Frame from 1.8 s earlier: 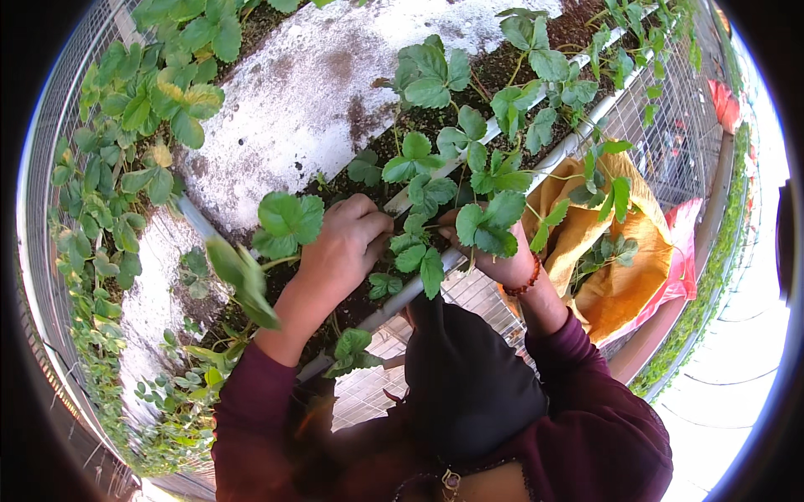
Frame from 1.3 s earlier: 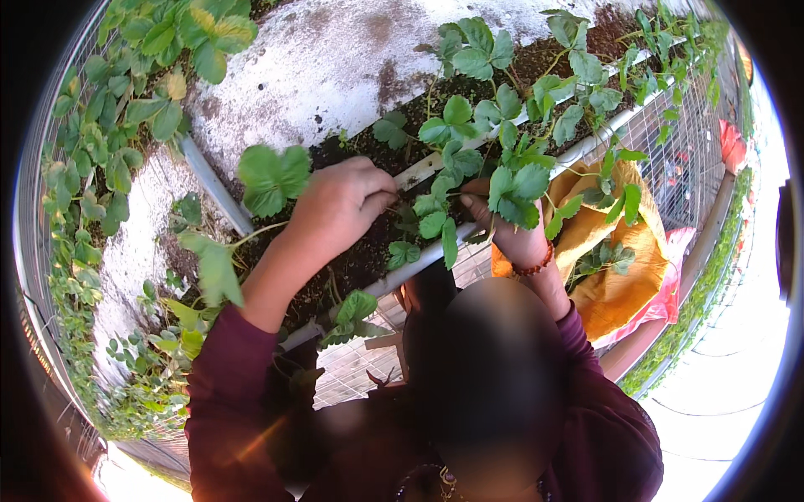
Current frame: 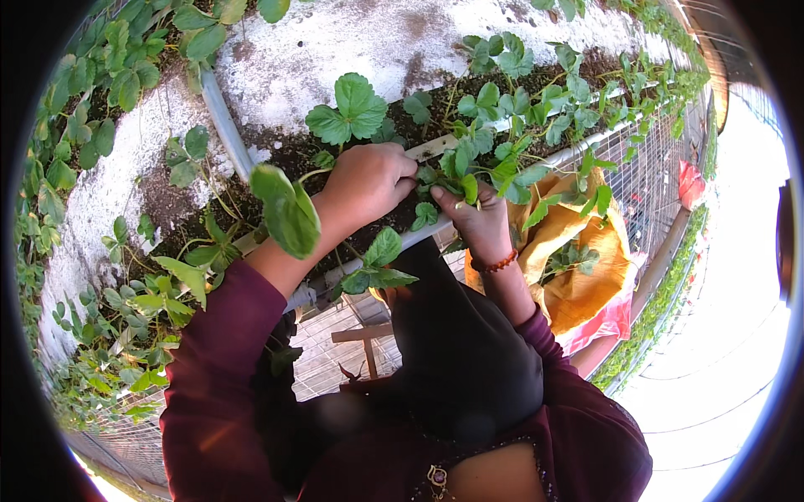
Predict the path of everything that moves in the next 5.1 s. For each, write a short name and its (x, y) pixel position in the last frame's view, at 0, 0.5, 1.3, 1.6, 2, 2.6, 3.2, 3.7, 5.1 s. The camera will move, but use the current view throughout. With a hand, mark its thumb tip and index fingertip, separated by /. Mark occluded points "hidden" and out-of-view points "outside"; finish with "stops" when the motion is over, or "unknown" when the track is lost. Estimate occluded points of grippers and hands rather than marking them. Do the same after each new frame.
bunch of strawberry leaves with stalks: (509, 173) (512, 168) (505, 174) (502, 176) (500, 177) (492, 182) (485, 181) (521, 121) (511, 123)
left hand: (404, 185)/(406, 177) (389, 189)/(399, 156) (384, 186)/(396, 176) (398, 183)/(401, 177) (383, 184)/(390, 177) (391, 188)/(394, 165) (386, 147)/(389, 145) (404, 168)/(434, 154) (439, 133)/(422, 131)
right hand: (435, 193)/(436, 184) (439, 194)/(439, 184) (424, 198)/(424, 187) (422, 193)/(421, 184) (422, 204)/(430, 196) (410, 201)/(420, 195) (413, 204)/(423, 201) (514, 132)/(516, 137) (498, 156)/(504, 138)

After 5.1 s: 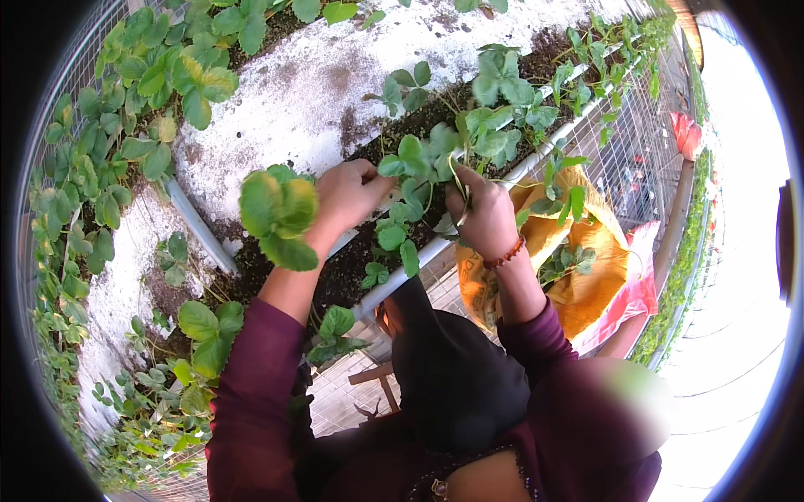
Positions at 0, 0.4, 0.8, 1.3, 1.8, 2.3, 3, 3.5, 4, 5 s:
bunch of strawberry leaves with stalks: (450, 157) (438, 179) (415, 185) (437, 185) (435, 204) (590, 228) (551, 246) (548, 265) stops
left hand: (387, 182)/(374, 182) (370, 187)/(367, 178) (369, 190)/(369, 175) (371, 194)/(371, 183) (356, 180)/(360, 178) (602, 267)/(596, 243) (305, 208)/(316, 182) (294, 155)/(297, 147) (532, 293)/(537, 264) (427, 185)/(427, 179)
right hand: (450, 191)/(453, 169) (432, 182)/(429, 164) (390, 157)/(390, 150) (416, 152)/(427, 146) (409, 164)/(404, 156) (566, 245)/(561, 220) (537, 290)/(548, 264) (555, 272)/(574, 245) (564, 283)/(573, 269) (465, 206)/(464, 203)

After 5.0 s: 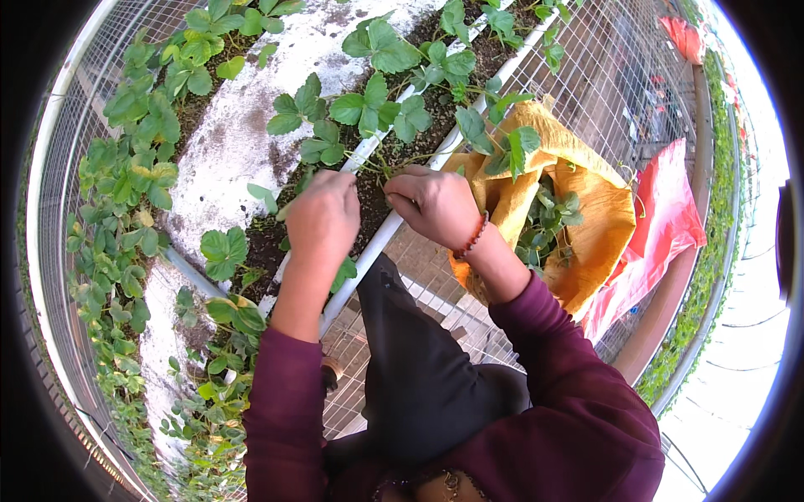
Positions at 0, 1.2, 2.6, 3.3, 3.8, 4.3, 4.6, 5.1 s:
left hand: (351, 188)/(350, 182) (365, 168)/(360, 168) (356, 166)/(352, 165) (352, 179)/(347, 181) (354, 174)/(352, 177) (355, 174)/(350, 176) (335, 183)/(331, 188) (360, 162)/(366, 155)
right hand: (395, 195)/(394, 192) (409, 210)/(408, 199) (406, 191)/(404, 178) (402, 185)/(402, 179) (397, 195)/(400, 193) (420, 191)/(423, 188) (425, 192)/(423, 182) (457, 179)/(457, 166)

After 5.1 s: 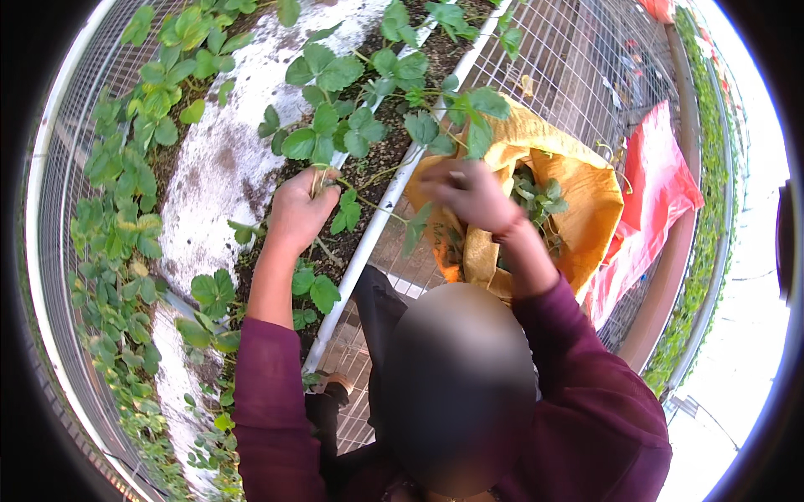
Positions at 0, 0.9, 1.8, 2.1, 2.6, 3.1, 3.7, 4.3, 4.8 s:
pale strawberry leaf on a long stalk: (430, 132) (405, 96) (525, 207) (523, 203) (517, 193) hidden hidden hidden hidden
broad three-lobed strawberry leaf: (323, 72) (323, 72) (323, 72) (323, 72) (323, 72) (323, 72) (323, 72) (323, 72) (314, 85)
small dark three-lobed strawberry leaf: (271, 128) (271, 128) (271, 128) (271, 128) (271, 128) (271, 128) (280, 133) (283, 115) (272, 136)
left hand: (328, 187)/(334, 178) (343, 195)/(348, 194) (324, 176)/(323, 188) (319, 145)/(312, 132) (317, 140)/(318, 128) (316, 153)/(318, 136) (320, 140)/(323, 139) (326, 150)/(326, 131) (321, 154)/(321, 146)
right hand: (426, 189)/(424, 175) (392, 190)/(380, 186) (524, 257)/(537, 246) (391, 157)/(384, 128) (364, 146)/(373, 144) (350, 125)/(349, 123) (368, 121)/(367, 113) (350, 127)/(340, 123) (340, 127)/(336, 117)

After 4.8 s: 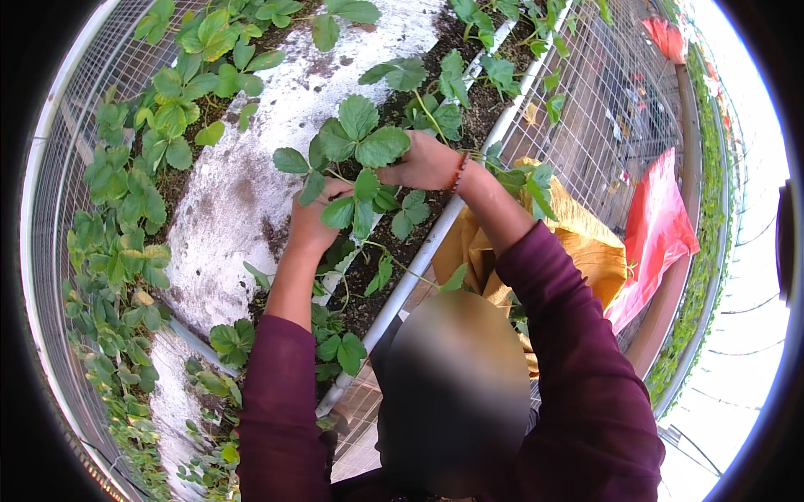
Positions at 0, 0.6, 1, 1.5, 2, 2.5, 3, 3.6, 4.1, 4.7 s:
broad three-lobed strawberry leaf: (362, 132) (374, 117) (375, 113) (388, 79) (553, 268) (531, 297) (541, 286) stops
small dark three-lobed strawberry leaf: (301, 169) (308, 152) (274, 174) (319, 136) (516, 247) hidden hidden hidden hidden hidden
left hand: (352, 196)/(352, 187) (352, 190)/(351, 185) (331, 202)/(331, 191) (331, 197)/(337, 190) (483, 294)/(518, 249) (432, 208)/(431, 188) (451, 190)/(444, 172) (422, 156)/(413, 161) (428, 158)/(418, 158) (410, 137)/(407, 143)
right hand: (377, 173)/(373, 161) (375, 174)/(378, 169) (372, 173)/(375, 167) (371, 141)/(374, 145) (481, 283)/(482, 269) (557, 322)/(567, 297) (502, 159)/(500, 157) (453, 144)/(449, 143) (445, 147)/(445, 145) (454, 138)/(445, 133)

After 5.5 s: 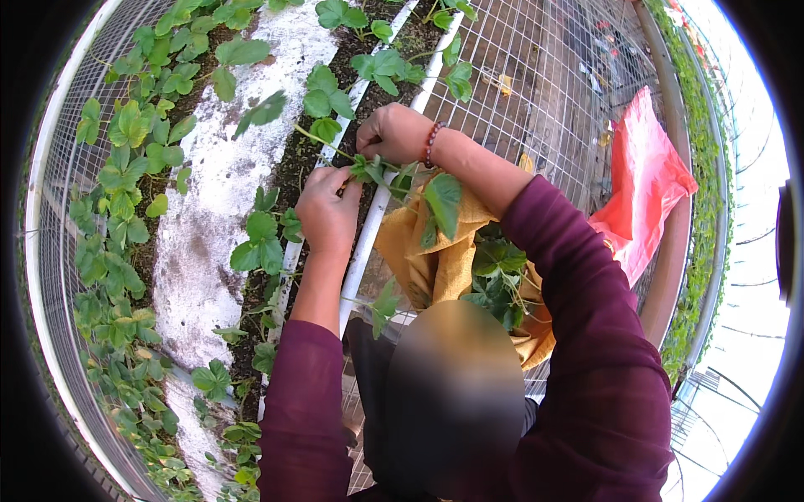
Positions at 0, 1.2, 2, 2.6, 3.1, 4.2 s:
large glossy strawberry leaf: (441, 205) (307, 204) (269, 203) (272, 180) (283, 202) (302, 295)
left hand: (354, 184)/(349, 170) (346, 177)/(342, 164) (348, 171)/(348, 164) (340, 173)/(341, 175) (367, 165)/(361, 160) (345, 190)/(345, 190)
right hand: (369, 154)/(363, 153) (376, 163)/(382, 153) (369, 137)/(373, 132) (370, 141)/(372, 131) (382, 132)/(385, 129) (380, 157)/(373, 150)

